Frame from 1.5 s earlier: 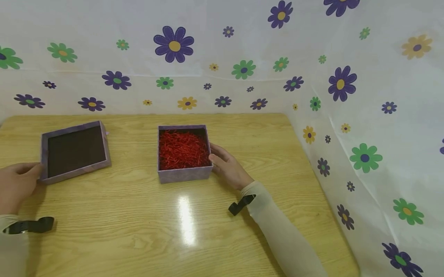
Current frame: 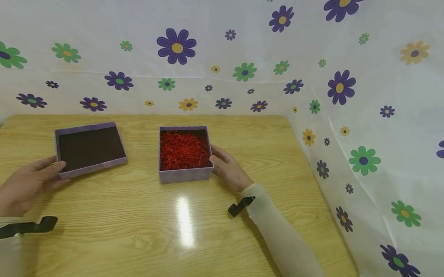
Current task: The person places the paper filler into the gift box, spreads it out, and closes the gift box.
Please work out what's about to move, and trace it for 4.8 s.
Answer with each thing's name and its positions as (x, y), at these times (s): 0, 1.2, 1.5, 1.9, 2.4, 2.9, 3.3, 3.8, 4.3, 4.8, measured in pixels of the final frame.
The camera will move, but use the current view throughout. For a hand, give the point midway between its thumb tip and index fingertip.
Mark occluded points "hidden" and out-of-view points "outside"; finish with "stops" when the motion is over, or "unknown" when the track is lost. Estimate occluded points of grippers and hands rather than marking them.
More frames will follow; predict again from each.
purple gift box lid with ribbon bow: (90, 149) (106, 139) (103, 123) (145, 120) (179, 127) (184, 123) (188, 117) (181, 125) (183, 133) (183, 144)
left hand: (67, 160) (86, 150) (89, 138) (126, 132) (157, 135) (162, 132) (163, 129) (154, 129) (158, 142) (162, 156)
right hand: (211, 149) (210, 155) (211, 156) (218, 145) (218, 131) (217, 129) (218, 125) (215, 128) (216, 138) (210, 148)

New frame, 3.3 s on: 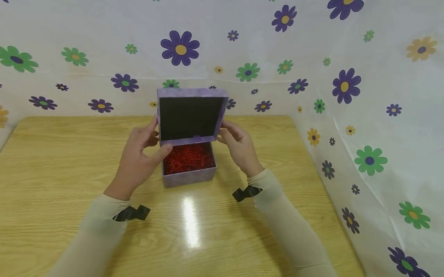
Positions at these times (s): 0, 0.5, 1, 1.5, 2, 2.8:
purple gift box lid with ribbon bow: (191, 117) (185, 125) (187, 133) (187, 144) (186, 146) hidden
left hand: (167, 130) (158, 129) (162, 142) (166, 156) (167, 159) unknown
right hand: (221, 125) (218, 128) (219, 138) (214, 148) (211, 151) unknown

